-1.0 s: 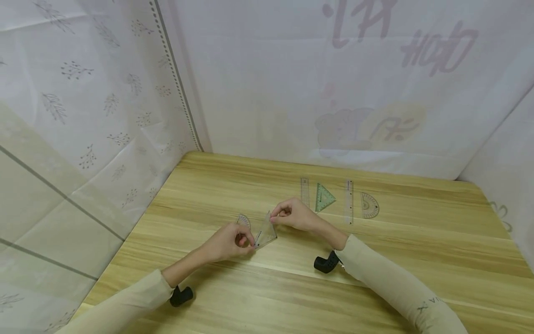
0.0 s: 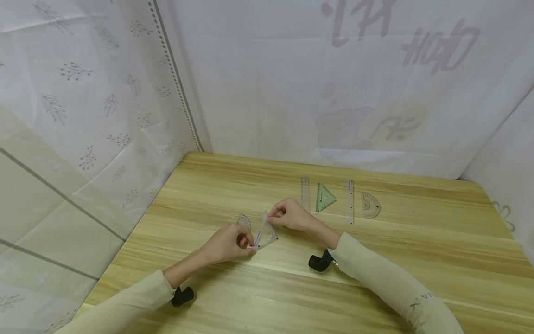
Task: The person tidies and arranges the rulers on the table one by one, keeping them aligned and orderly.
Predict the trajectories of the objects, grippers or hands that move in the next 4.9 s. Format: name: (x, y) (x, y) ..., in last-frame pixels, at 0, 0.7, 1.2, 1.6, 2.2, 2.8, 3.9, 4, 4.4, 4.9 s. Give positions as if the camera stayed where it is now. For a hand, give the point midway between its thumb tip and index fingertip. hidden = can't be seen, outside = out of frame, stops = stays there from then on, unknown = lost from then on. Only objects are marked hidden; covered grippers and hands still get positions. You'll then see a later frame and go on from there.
left hand: (245, 252) (245, 251) (246, 250) (249, 243) (261, 225) (275, 221) (287, 210) (288, 210) (291, 211) (293, 214)
right hand: (262, 222) (260, 224) (262, 221) (268, 219) (292, 216) (310, 211) (315, 201) (315, 200) (314, 193) (311, 190)

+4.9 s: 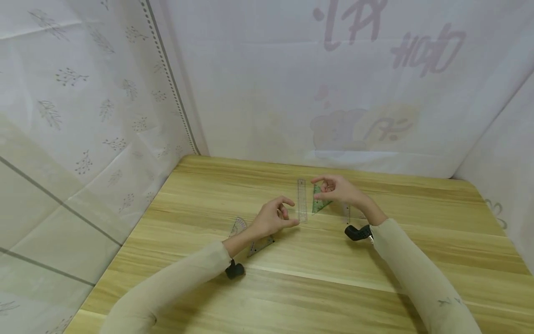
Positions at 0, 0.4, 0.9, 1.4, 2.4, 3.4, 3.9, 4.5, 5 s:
right hand: (307, 190) (303, 188) (302, 186) (300, 185) stops

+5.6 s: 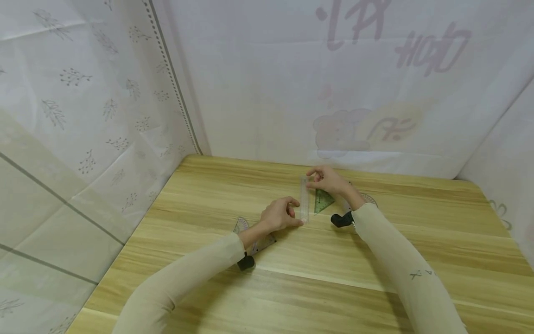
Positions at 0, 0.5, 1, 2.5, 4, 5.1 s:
clear straight ruler: (305, 199) (303, 200) (303, 199) (305, 201) (306, 212) (302, 221)
left hand: (295, 216) (293, 219) (292, 219) (292, 222) (292, 234) (287, 244)
right hand: (300, 181) (299, 178) (299, 180) (305, 178) (312, 187) (307, 195)

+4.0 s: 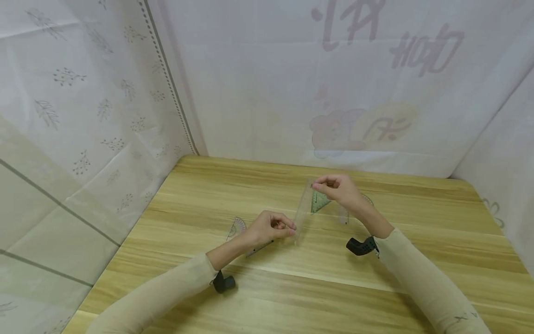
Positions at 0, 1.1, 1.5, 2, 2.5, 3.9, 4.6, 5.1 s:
clear straight ruler: (303, 212) (298, 221) (297, 224) (292, 228) (289, 231) (288, 237) (292, 238) (294, 238)
left hand: (288, 233) (284, 243) (284, 247) (278, 251) (274, 255) (273, 263) (279, 265) (280, 265)
right hand: (308, 187) (303, 195) (302, 198) (295, 202) (291, 205) (288, 211) stops

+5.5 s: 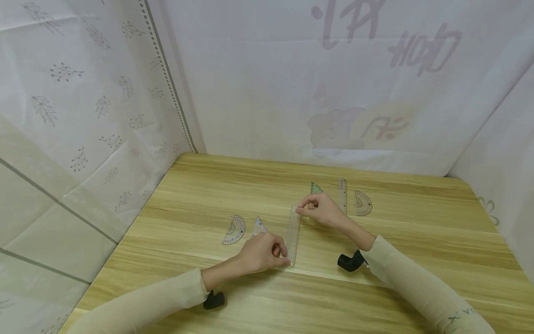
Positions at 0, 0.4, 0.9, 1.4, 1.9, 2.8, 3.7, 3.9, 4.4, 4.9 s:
left hand: (280, 263) (280, 262) (282, 262) (285, 263) (285, 264) (281, 249) (282, 234) (287, 232) (296, 225) (299, 214)
right hand: (291, 212) (291, 212) (293, 213) (296, 215) (296, 218) (297, 213) (316, 207) (317, 207) (322, 209) (323, 202)

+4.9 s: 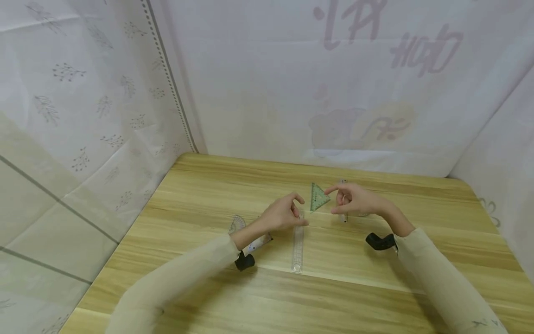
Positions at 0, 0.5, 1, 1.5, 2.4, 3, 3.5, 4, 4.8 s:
left hand: (300, 214) (301, 208) (304, 206) stops
right hand: (323, 203) (323, 197) (321, 191) (320, 189) (313, 188) stops

